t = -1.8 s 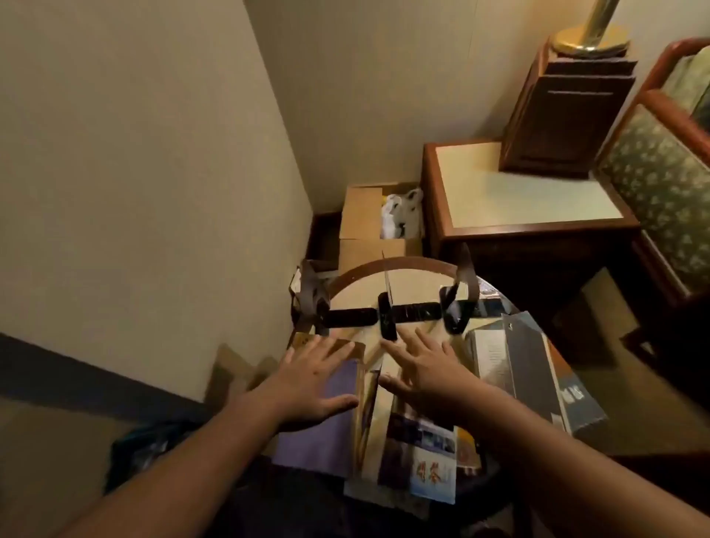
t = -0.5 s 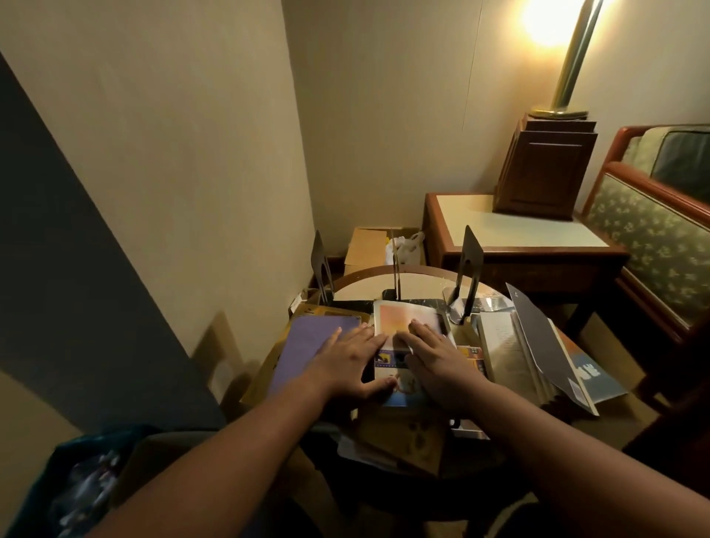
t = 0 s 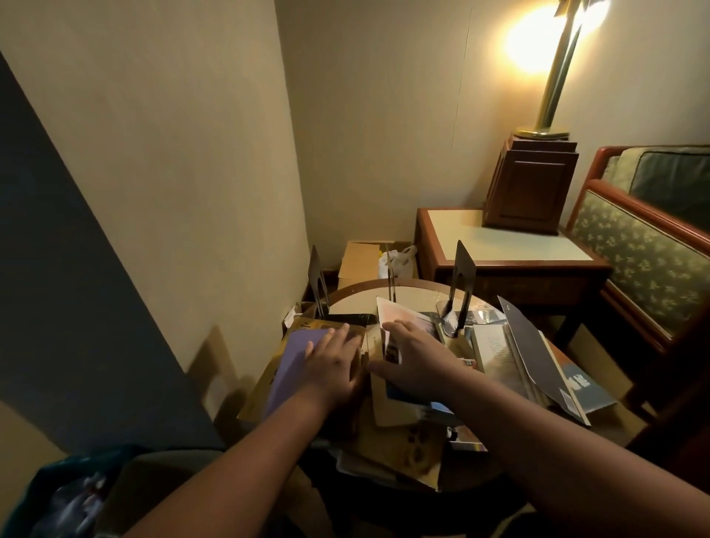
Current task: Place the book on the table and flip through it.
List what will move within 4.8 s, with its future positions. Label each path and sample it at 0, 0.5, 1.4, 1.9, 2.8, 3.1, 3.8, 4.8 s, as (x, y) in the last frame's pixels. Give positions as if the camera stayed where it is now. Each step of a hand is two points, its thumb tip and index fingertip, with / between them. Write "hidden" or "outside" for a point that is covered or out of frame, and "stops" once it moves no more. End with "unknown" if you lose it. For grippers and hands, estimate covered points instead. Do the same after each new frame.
paperback book with blue back cover: (408, 364) (419, 368) (430, 369) (418, 368) (439, 367) (443, 368) (446, 369) (467, 368)
left hand: (366, 364)/(359, 332) (373, 374)/(363, 340) (394, 393)/(395, 346) (385, 398)/(386, 360) (395, 389)/(392, 358) (421, 375)/(413, 328) (417, 401)/(415, 361) (471, 415)/(466, 360)
right hand: (368, 364)/(380, 322) (443, 327)/(433, 295) (403, 389)/(415, 361) (403, 383)/(412, 354) (462, 372)/(466, 342) (448, 377)/(465, 352) (510, 357)/(505, 315) (500, 413)/(492, 374)

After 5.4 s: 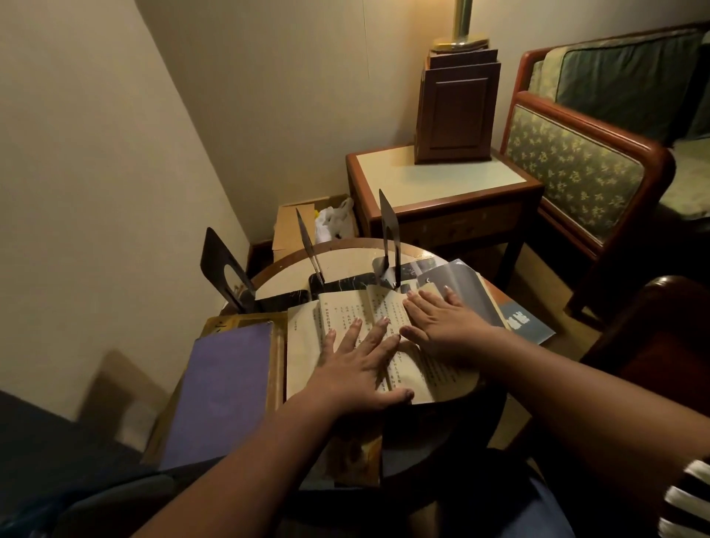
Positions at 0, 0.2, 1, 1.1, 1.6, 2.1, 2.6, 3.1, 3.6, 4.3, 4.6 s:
left hand: (409, 391)/(398, 328) (408, 389)/(397, 328) (405, 393)/(397, 330) (402, 389)/(392, 326) (366, 356)/(332, 301) (376, 328)/(376, 300) (392, 342)/(391, 310) (372, 367)/(362, 321) (376, 366)/(366, 323) (412, 384)/(391, 304) (416, 385)/(393, 307)
right hand: (400, 327)/(403, 296) (414, 357)/(412, 318) (413, 341)/(414, 304) (409, 342)/(412, 304) (413, 345)/(413, 304) (415, 331)/(417, 297) (405, 328)/(390, 305) (378, 356)/(388, 322) (414, 339)/(404, 288) (442, 417)/(430, 357) (417, 362)/(419, 322)

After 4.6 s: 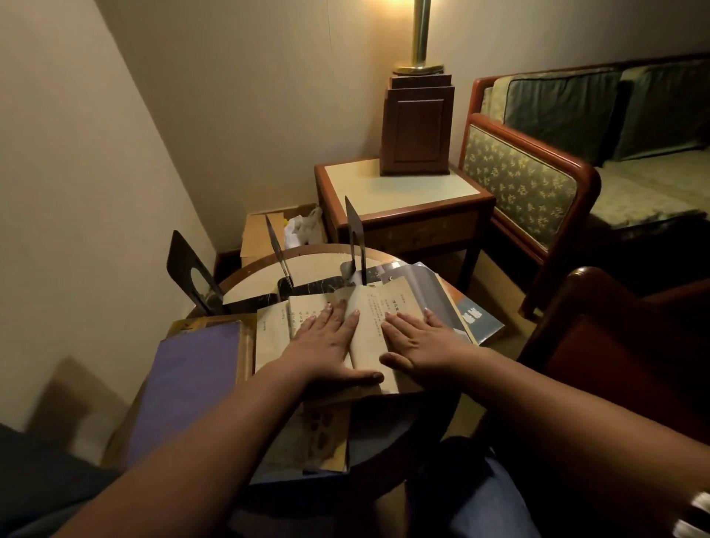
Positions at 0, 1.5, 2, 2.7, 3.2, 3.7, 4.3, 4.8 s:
left hand: (379, 374)/(358, 305) (373, 369)/(358, 309) (324, 352)/(299, 300) (322, 325)/(323, 295) (363, 326)/(352, 300) (323, 343)/(327, 329) (324, 346)/(326, 330) (368, 362)/(360, 314)
right hand: (380, 353)/(383, 318) (370, 328)/(375, 296) (369, 329)/(374, 297) (372, 321)/(379, 295) (352, 309)/(346, 300) (359, 328)/(349, 315) (353, 330)/(360, 311) (421, 331)/(410, 300)

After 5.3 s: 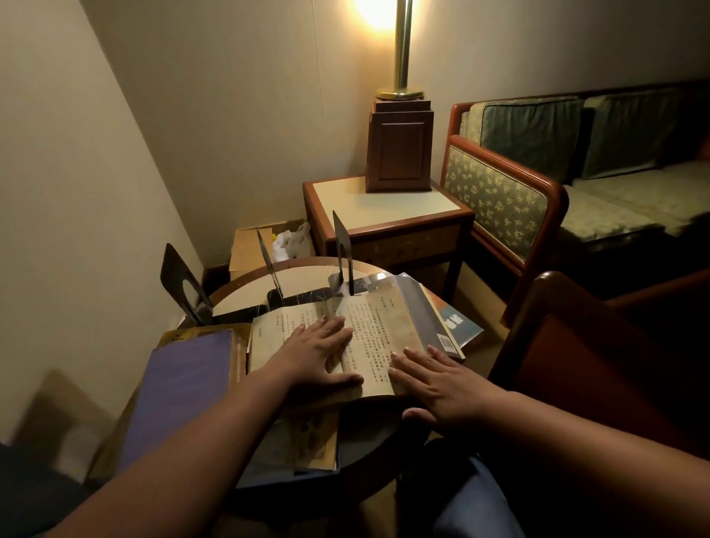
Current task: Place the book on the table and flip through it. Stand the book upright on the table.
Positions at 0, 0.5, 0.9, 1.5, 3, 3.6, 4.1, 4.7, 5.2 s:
paperback book with blue back cover: (338, 348) (337, 351) (333, 352) (337, 349) (316, 350) (295, 352) (322, 331) (335, 334) (300, 347)
left hand: (358, 378)/(352, 324) (360, 378)/(353, 323) (359, 378)/(352, 324) (362, 379)/(353, 324) (261, 308)/(275, 293) (183, 297)/(209, 312) (270, 320)/(273, 299) (325, 346)/(295, 309) (275, 348)/(280, 326)
right hand: (400, 408)/(386, 362) (365, 342)/(366, 309) (370, 361)/(368, 323) (374, 361)/(371, 325) (303, 351)/(289, 314) (233, 352)/(230, 330) (311, 290)/(295, 278) (350, 345)/(345, 298) (315, 353)/(301, 311)

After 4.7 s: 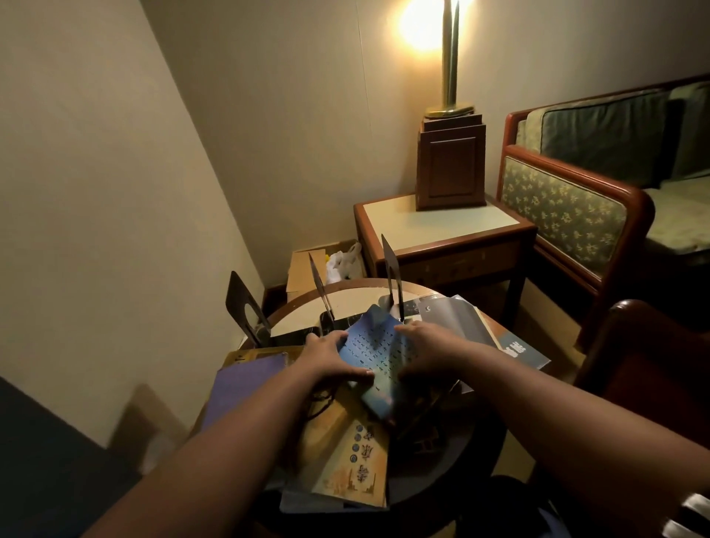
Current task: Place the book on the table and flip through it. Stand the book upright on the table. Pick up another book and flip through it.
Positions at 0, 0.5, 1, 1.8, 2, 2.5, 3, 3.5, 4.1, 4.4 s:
paperback book with blue back cover: (384, 361) (350, 373) (275, 352) (252, 285) (250, 289) (261, 303) stops
gray paperback book with barcode: (458, 324) (458, 324) (458, 324) (458, 324) (458, 324) (458, 324) (458, 324) (458, 324) (458, 346) (451, 349)
left hand: (374, 374)/(345, 334) (325, 374)/(330, 351) (242, 353)/(254, 316) (222, 279)/(224, 254) (232, 280)/(235, 257) (246, 304)/(237, 285) (254, 317)/(248, 290) (286, 387)/(280, 353) stops
right hand: (399, 373)/(394, 324) (364, 381)/(350, 337) (325, 400)/(313, 359) (319, 430)/(308, 385) (317, 425)/(303, 383) (319, 422)/(304, 383) (333, 422)/(307, 384) (348, 420)/(335, 391) (444, 337)/(453, 318) (437, 364)/(451, 322)

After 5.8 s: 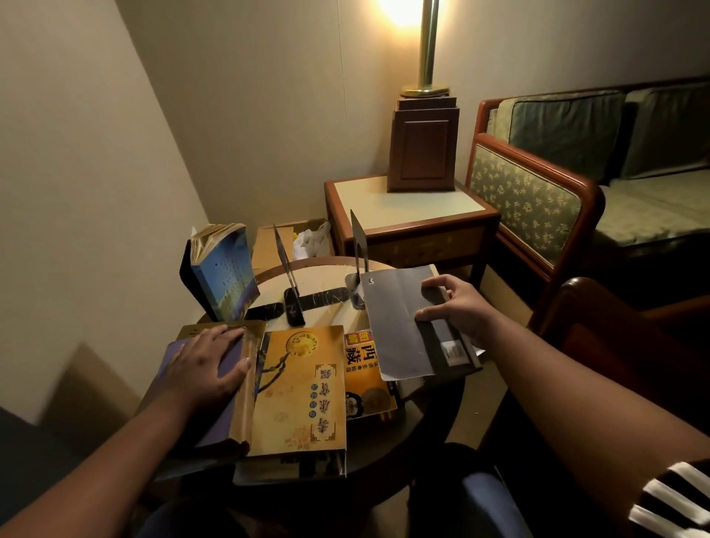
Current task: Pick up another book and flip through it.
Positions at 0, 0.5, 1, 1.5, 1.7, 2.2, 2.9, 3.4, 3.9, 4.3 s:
gray paperback book with barcode: (417, 323) (347, 307) (293, 357) (294, 365) (292, 367) (292, 372) (337, 357) (332, 361) (318, 367) (326, 359)
left hand: (246, 358)/(246, 327) (250, 357)/(243, 325) (251, 350)/(247, 316) (259, 368)/(261, 335) (255, 357)/(257, 331) (240, 370)/(243, 340) (302, 358)/(302, 331) (300, 360)/(301, 333) (290, 364)/(293, 329) (299, 360)/(294, 335)
right hand: (415, 315)/(422, 286) (347, 294)/(356, 255) (297, 345)/(312, 311) (299, 348)/(297, 329) (266, 367)/(268, 334) (261, 353)/(263, 315) (386, 346)/(385, 323) (364, 362)/(354, 345) (284, 372)/(304, 341) (331, 341)/(332, 315)

